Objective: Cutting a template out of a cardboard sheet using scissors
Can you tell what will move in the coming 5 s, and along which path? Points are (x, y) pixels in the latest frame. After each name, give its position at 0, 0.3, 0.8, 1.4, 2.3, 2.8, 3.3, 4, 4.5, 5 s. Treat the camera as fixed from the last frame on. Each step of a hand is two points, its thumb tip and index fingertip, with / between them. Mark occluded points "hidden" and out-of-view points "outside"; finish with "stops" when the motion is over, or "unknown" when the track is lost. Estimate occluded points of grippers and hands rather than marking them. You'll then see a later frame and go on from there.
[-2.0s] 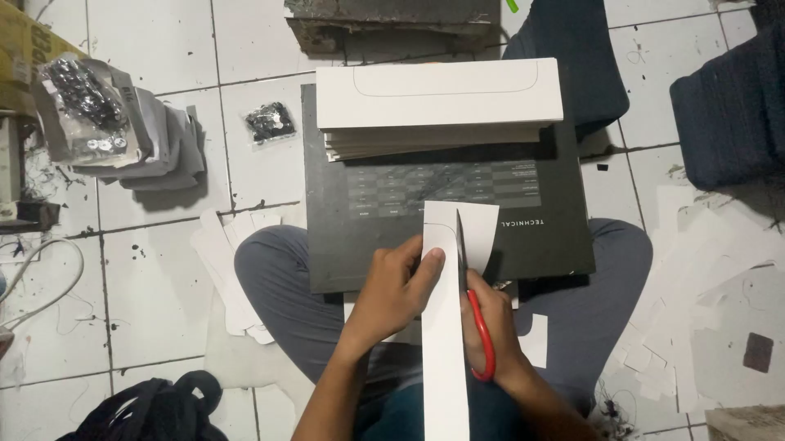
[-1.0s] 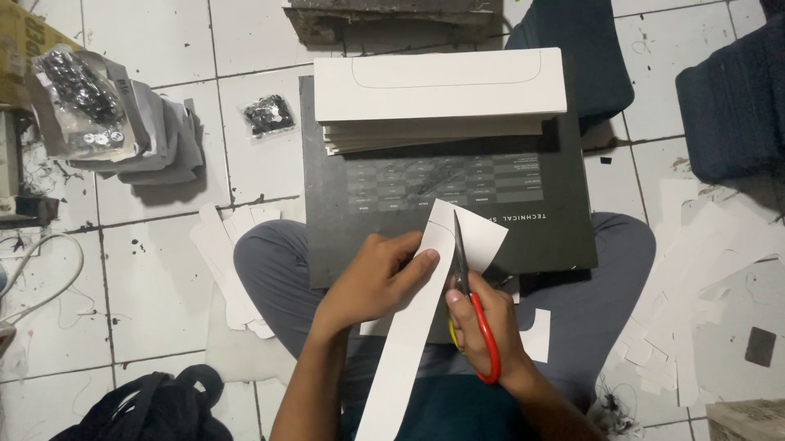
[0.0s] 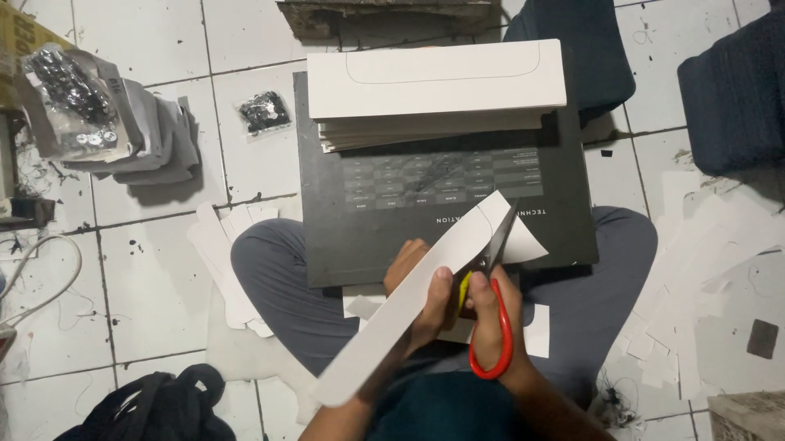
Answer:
red and yellow handled scissors: (486, 273) (483, 278) (480, 275) (477, 279) (475, 285) (472, 285) (472, 285) (470, 282) (479, 271) (413, 296)
white cardboard template sheet: (408, 303) (395, 299) (402, 319) (389, 315) (359, 298) (344, 289) (341, 285) (336, 273) (343, 264) (242, 260)
left hand: (448, 273)/(445, 285) (468, 260)/(464, 269) (461, 256)/(460, 270) (457, 257)/(455, 272) (443, 253)/(439, 271) (437, 252)/(433, 270) (436, 248)/(426, 269) (430, 247)/(420, 264) (439, 272)/(420, 292) (291, 290)/(260, 274)
right hand: (479, 281)/(464, 293) (477, 289)/(462, 299) (475, 283)/(449, 275) (473, 285)/(449, 283) (465, 287)/(448, 291) (464, 290)/(445, 299) (464, 289)/(446, 298) (463, 287)/(447, 300) (466, 270)/(459, 281) (397, 306)/(393, 310)

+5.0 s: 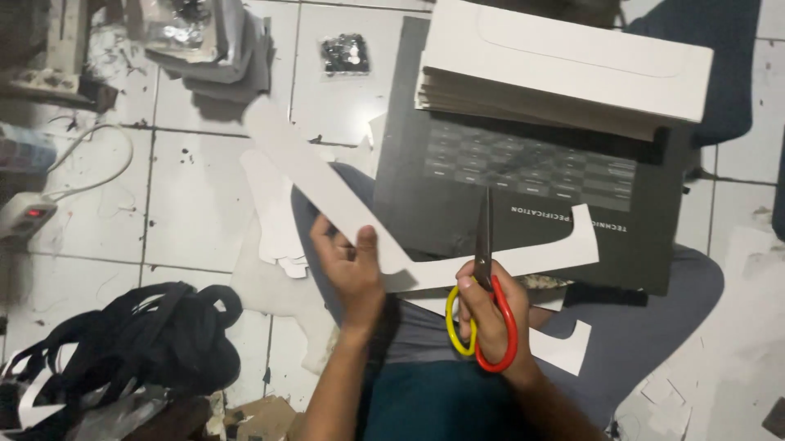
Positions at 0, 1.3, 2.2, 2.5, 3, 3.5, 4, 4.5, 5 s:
red and yellow handled scissors: (483, 276) (620, 297) (570, 258) (568, 258) (590, 261) (631, 274) (566, 287) (564, 297) (562, 295)
white cardboard offcut: (505, 262) (502, 312) hidden hidden hidden hidden hidden hidden hidden
white cardboard template sheet: (567, 59) (567, 59) (562, 80) (572, 64) (474, 243) (495, 216) (422, 204) (435, 226) (437, 224)
left hand: (366, 232)/(334, 207) (522, 321)/(533, 307) (574, 118)/(577, 104) (559, 88)/(584, 68) (477, 252)/(484, 229) (510, 276)/(507, 285) (501, 220)/(507, 248) (515, 242)/(519, 265) (517, 244)/(519, 263)
right hand: (465, 280)/(457, 283) (600, 296)/(586, 287) (550, 259)/(538, 254) (553, 261)/(538, 255) (609, 264)/(556, 234) (621, 260)/(598, 266) (552, 291)/(530, 268) (557, 302)/(527, 281) (559, 300)/(527, 281)

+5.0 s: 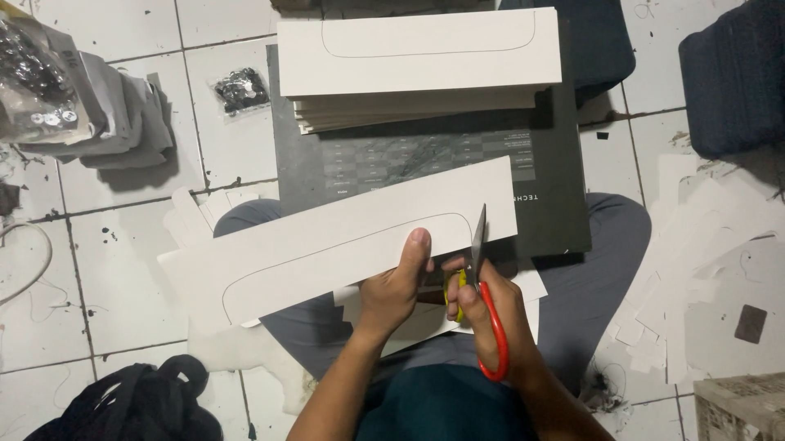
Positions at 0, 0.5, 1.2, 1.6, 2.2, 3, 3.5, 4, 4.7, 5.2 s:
red and yellow handled scissors: (473, 279) (474, 280) (474, 282) (474, 283) (458, 283) (454, 280) (456, 278) (454, 280) (449, 287) (445, 291)
white cardboard template sheet: (346, 243) (346, 244) (341, 240) (336, 234) (369, 188) (353, 158) (338, 170) (345, 152) (364, 140) (378, 140)
left hand: (420, 241)/(433, 257) (423, 241)/(435, 260) (422, 244)/(433, 254) (416, 235)/(429, 265) (418, 236)/(424, 258) (421, 233)/(412, 267) (423, 237)/(416, 271) (420, 232)/(411, 267) (414, 230)/(405, 257) (411, 234)/(402, 259)
right hand: (466, 288)/(442, 273) (467, 288)/(441, 275) (465, 289)/(443, 287) (467, 292)/(445, 289) (451, 288)/(430, 286) (444, 287)/(433, 298) (452, 287)/(440, 295) (450, 288)/(435, 299) (447, 291)/(425, 297) (441, 299)/(423, 307)

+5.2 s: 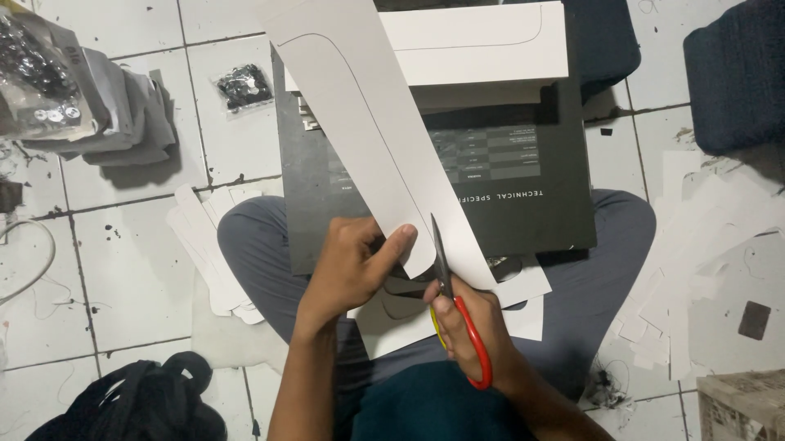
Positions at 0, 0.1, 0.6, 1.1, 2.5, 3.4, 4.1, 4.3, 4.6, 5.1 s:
red and yellow handled scissors: (446, 292) (446, 293) (443, 295) (443, 294) (451, 291) (455, 287) (460, 285) (460, 285) (451, 296) (462, 289)
white cardboard template sheet: (380, 141) (381, 141) (384, 140) (385, 141) (414, 160) (428, 184) (432, 196) (433, 198) (413, 217) (441, 246)
left hand: (413, 234)/(404, 260) (411, 234)/(400, 260) (408, 237)/(392, 261) (407, 237)/(389, 263) (410, 221)/(403, 249) (413, 221)/(404, 253) (421, 229)/(420, 256) (418, 227)/(422, 254) (390, 199)/(394, 228) (419, 229)/(420, 254)
right hand: (443, 299)/(424, 307) (441, 300)/(425, 308) (440, 304)/(423, 314) (440, 301)/(426, 315) (438, 296)/(442, 313) (439, 301)/(437, 292) (448, 294)/(444, 293) (448, 295)/(446, 302) (436, 313)/(430, 302) (436, 302)/(441, 292)

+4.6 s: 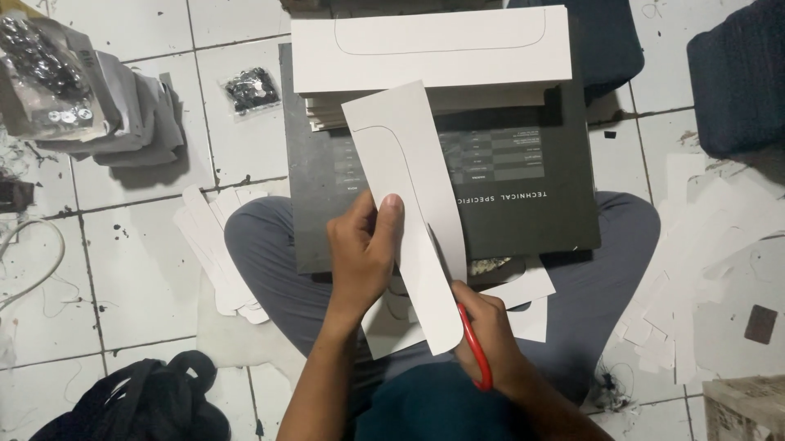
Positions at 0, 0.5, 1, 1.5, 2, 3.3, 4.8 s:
red and yellow handled scissors: (454, 298) (465, 290) (465, 288) (461, 292) (464, 285) (473, 281) (476, 281)
white cardboard template sheet: (417, 218) (444, 246) (444, 247) (432, 253) (445, 284) (454, 307) (424, 300)
left hand: (394, 200)/(398, 228) (423, 229)/(423, 255) (425, 227)/(425, 254) (401, 210)/(404, 236) (419, 229)/(411, 259) (438, 242)/(431, 270) (441, 242)/(431, 266)
right hand: (439, 315)/(433, 303) (439, 303)/(444, 294) (434, 306)/(442, 296) (438, 307)/(439, 297) (447, 298)/(446, 291) (447, 295)/(448, 287) (464, 285)/(455, 300)

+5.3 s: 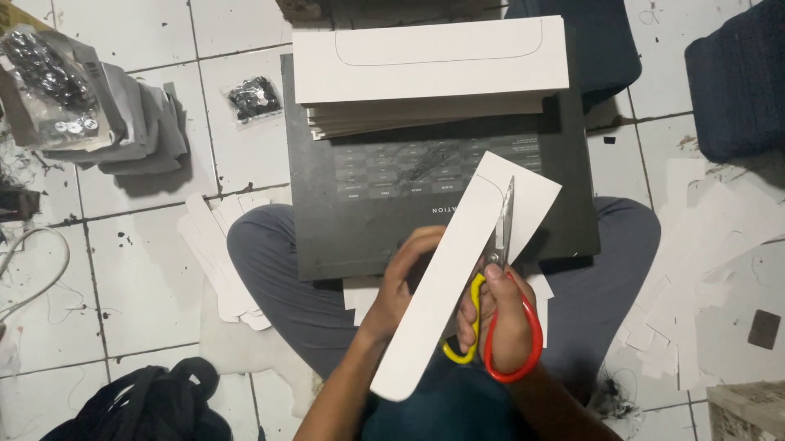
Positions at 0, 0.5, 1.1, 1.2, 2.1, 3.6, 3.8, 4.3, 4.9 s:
red and yellow handled scissors: (494, 267) (485, 263) (475, 273) (481, 269) (477, 270) (476, 276) (475, 278) (473, 281) (473, 284)
white cardboard template sheet: (448, 277) (426, 263) (405, 297) (409, 312) (407, 323) (372, 308) (361, 305) (347, 295) (334, 284)
left hand: (457, 296)/(457, 243) (441, 256)/(459, 271) (453, 243)/(453, 267) (461, 250)/(457, 265) (459, 248)/(456, 271) (456, 243)/(451, 270) (452, 247)/(448, 272) (446, 247)/(436, 270) (442, 246)/(428, 269)
right hand: (497, 268)/(466, 273) (486, 266)/(453, 270) (470, 281)/(443, 291) (479, 275)/(454, 284) (478, 280)/(442, 276) (477, 282)/(449, 290) (475, 285)/(449, 293) (469, 288)/(447, 296) (467, 291)/(446, 298)

